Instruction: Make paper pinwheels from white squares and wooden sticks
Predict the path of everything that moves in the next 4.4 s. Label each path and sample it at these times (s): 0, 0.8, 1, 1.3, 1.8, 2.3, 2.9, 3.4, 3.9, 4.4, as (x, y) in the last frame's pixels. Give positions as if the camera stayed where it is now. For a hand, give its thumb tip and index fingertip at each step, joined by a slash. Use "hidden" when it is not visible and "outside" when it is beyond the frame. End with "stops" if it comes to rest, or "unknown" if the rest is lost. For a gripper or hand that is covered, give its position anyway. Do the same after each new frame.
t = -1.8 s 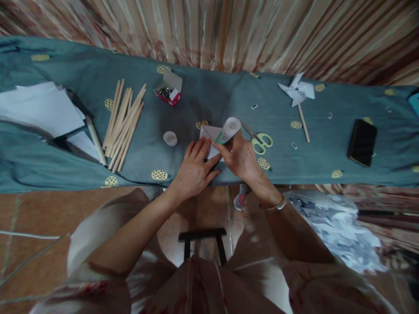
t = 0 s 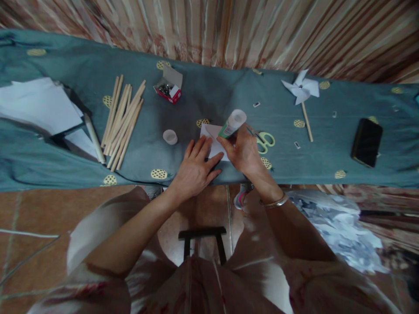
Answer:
green and white glue stick: (232, 125) (245, 126) (267, 122) (262, 123) (244, 128) (228, 134) (225, 137) (218, 141) (180, 126) (178, 125)
white glue stick cap: (170, 137) (170, 137) (170, 137) (170, 137) (191, 141) (197, 145) (201, 146) (197, 148) (163, 134) (162, 132)
left hand: (220, 171)/(223, 155) (219, 170)/(222, 156) (219, 169)/(223, 152) (187, 147)/(179, 114) (196, 147)/(191, 136) (204, 151)/(200, 140) (207, 153)/(204, 140) (208, 153)/(205, 140) (173, 136)/(169, 127) (219, 164)/(220, 158)
right hand: (219, 138)/(226, 126) (228, 137)/(238, 130) (252, 124)/(254, 127) (261, 118)/(255, 128) (244, 126)/(240, 131) (231, 133)/(229, 134) (225, 136)/(226, 136) (216, 141)/(215, 141) (238, 149)/(231, 146) (233, 158)/(223, 152)

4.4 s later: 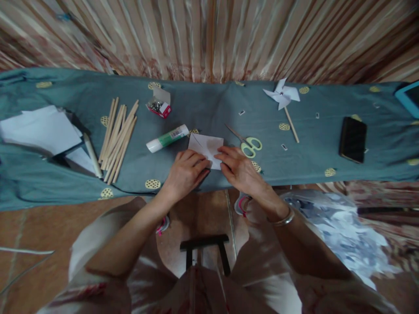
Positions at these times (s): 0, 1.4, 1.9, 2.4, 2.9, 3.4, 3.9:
white paper square with diagonal cuts: (206, 151) (209, 159) stops
right hand: (222, 164)/(212, 159) (215, 167)/(215, 168) (215, 165)/(215, 168) (215, 164)/(215, 168) (214, 165)/(213, 165) (214, 168)/(207, 169) (215, 169)/(205, 166)

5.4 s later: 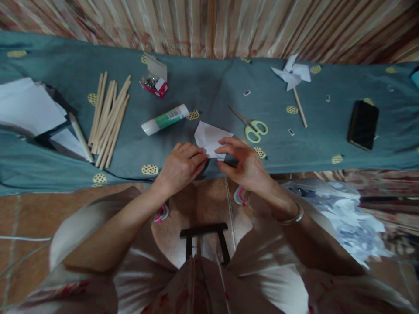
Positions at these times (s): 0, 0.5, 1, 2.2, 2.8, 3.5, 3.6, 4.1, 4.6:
left hand: (207, 160)/(207, 158) (208, 165)/(211, 158) (207, 163)/(211, 160) (208, 163)/(210, 159) (208, 163)/(209, 159) (196, 148)/(201, 148) (200, 150)/(202, 148) (208, 160)/(208, 158) (205, 162)/(204, 161)
right hand: (221, 161)/(215, 155) (217, 152)/(214, 155) (213, 151)/(215, 152) (214, 156)/(210, 151) (214, 159)/(203, 154) (227, 156)/(217, 148) (226, 156)/(216, 149) (224, 159)/(214, 149) (225, 155)/(222, 156)

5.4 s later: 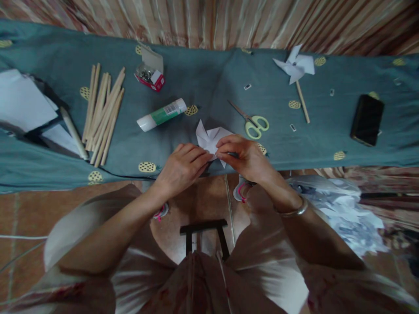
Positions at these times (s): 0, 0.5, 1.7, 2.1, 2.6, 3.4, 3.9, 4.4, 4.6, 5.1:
left hand: (208, 163)/(211, 158) (206, 165)/(214, 160) (208, 162)/(213, 158) (208, 162)/(212, 158) (209, 161)/(212, 158) (196, 146)/(201, 144) (197, 145)/(200, 143) (203, 150)/(203, 152) (200, 148)/(201, 144) (203, 143)/(201, 145)
right hand: (218, 154)/(216, 159) (216, 149)/(214, 154) (214, 149)/(210, 150) (217, 153)/(208, 153) (216, 151)/(208, 152) (236, 147)/(224, 145) (235, 148)/(224, 147) (225, 140)/(232, 121) (224, 140)/(226, 123) (217, 140)/(218, 125)

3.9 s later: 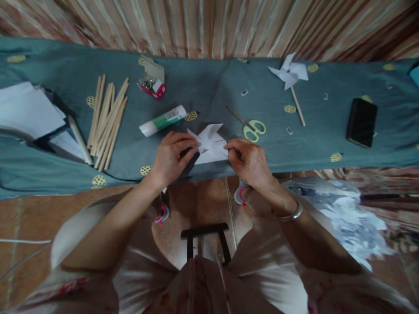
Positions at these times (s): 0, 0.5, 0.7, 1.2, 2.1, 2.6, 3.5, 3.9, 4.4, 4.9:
white paper square with diagonal cuts: (211, 145) (213, 147) (211, 146) (204, 147) (200, 148) (200, 147) (190, 132) (192, 133) stops
left hand: (197, 149)/(200, 147) (202, 154)/(203, 155) (200, 151)/(200, 147) (202, 147)/(200, 149) (202, 150)/(198, 153) (206, 153)/(201, 148) (194, 129)/(190, 132) (197, 134)/(194, 135) (197, 138)/(195, 137) (200, 139)/(196, 138)
right hand: (234, 152)/(223, 150) (224, 144)/(230, 125) (223, 144)/(224, 127) (216, 143)/(216, 129) (212, 145)/(208, 129) (212, 138)/(211, 120) (201, 151)/(197, 151) (204, 143)/(203, 148) stops

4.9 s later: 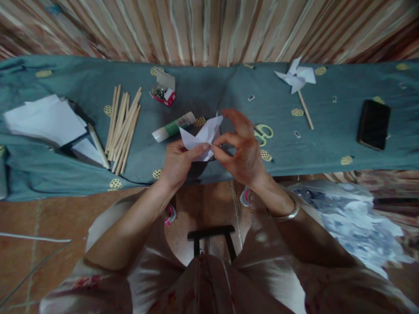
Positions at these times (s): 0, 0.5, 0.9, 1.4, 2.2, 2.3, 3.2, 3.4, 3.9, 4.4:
white paper square with diagonal cuts: (203, 140) (202, 140) (201, 135) (202, 134) (204, 138) (204, 139) (208, 154) stops
left hand: (210, 145)/(206, 144) (210, 144)/(206, 143) (204, 139)/(201, 137) (204, 138)/(201, 137) (205, 141)/(202, 140) (206, 142)/(201, 139) (210, 155)/(207, 154) (211, 155)/(207, 153) (212, 158)/(208, 154) (213, 159)/(208, 154)
right hand: (213, 145)/(213, 152) (214, 145)/(213, 152) (218, 140)/(219, 142) (224, 127)/(219, 128) (223, 131)/(221, 130) (217, 140)/(215, 132) (219, 161)/(216, 167) (219, 159)/(216, 164) (217, 158)/(218, 165) (215, 158)/(218, 165)

